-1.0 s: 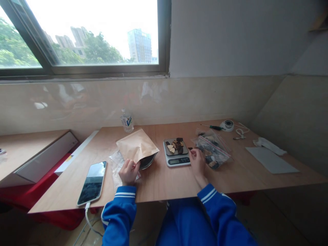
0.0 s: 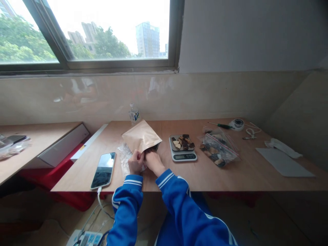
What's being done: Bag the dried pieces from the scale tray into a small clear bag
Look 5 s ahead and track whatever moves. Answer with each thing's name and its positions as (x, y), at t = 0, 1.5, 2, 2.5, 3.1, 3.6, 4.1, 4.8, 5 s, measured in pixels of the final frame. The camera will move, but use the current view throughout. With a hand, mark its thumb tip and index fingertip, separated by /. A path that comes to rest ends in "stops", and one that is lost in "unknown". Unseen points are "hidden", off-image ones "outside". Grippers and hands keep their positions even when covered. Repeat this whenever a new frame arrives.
brown kraft paper pouch: (141, 138) (147, 138) stops
left hand: (143, 152)/(141, 158) (145, 153)/(142, 159) (146, 153)/(142, 159) (145, 153)/(142, 159) (146, 152)/(142, 159) (146, 152)/(142, 158) (150, 154)/(148, 156) (140, 156)/(137, 155) (139, 154)/(138, 155)
right hand: (146, 157)/(142, 154) (184, 148)/(181, 143) (198, 161)/(193, 159) (197, 162)/(193, 162) (197, 151)/(194, 146) (202, 155)/(198, 150) stops

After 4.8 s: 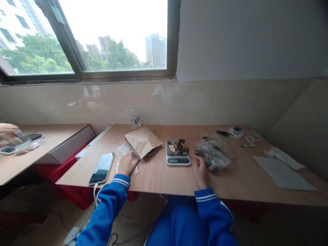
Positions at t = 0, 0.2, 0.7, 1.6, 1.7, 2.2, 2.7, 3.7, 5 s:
small clear zip bag: (126, 164) (127, 164) (127, 171) (161, 170) (163, 170) (162, 163) (165, 161) (161, 162) (160, 162)
left hand: (136, 157)/(134, 156) (136, 156)/(135, 157) (135, 160)/(133, 163) (166, 166)/(166, 173) (163, 165)/(165, 172) (157, 155)/(157, 166) (160, 153)/(161, 162) stops
right hand: (195, 160)/(193, 157) (195, 160)/(193, 157) (193, 161)/(190, 158) (163, 170)/(166, 174) (165, 168)/(170, 172) (182, 148)/(184, 142) (180, 149)/(178, 146) (173, 141)/(169, 138) (169, 145)/(169, 140)

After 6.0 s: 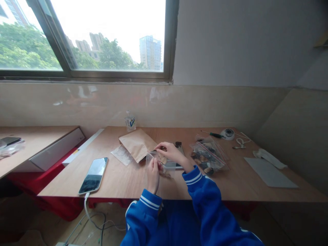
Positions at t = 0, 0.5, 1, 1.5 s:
bunch of brown and tan dried pieces: (162, 156) (161, 161) (162, 173) (164, 173)
right hand: (158, 150)/(155, 149) (156, 153)/(154, 154) (172, 146)/(174, 140) (178, 139)/(178, 140)

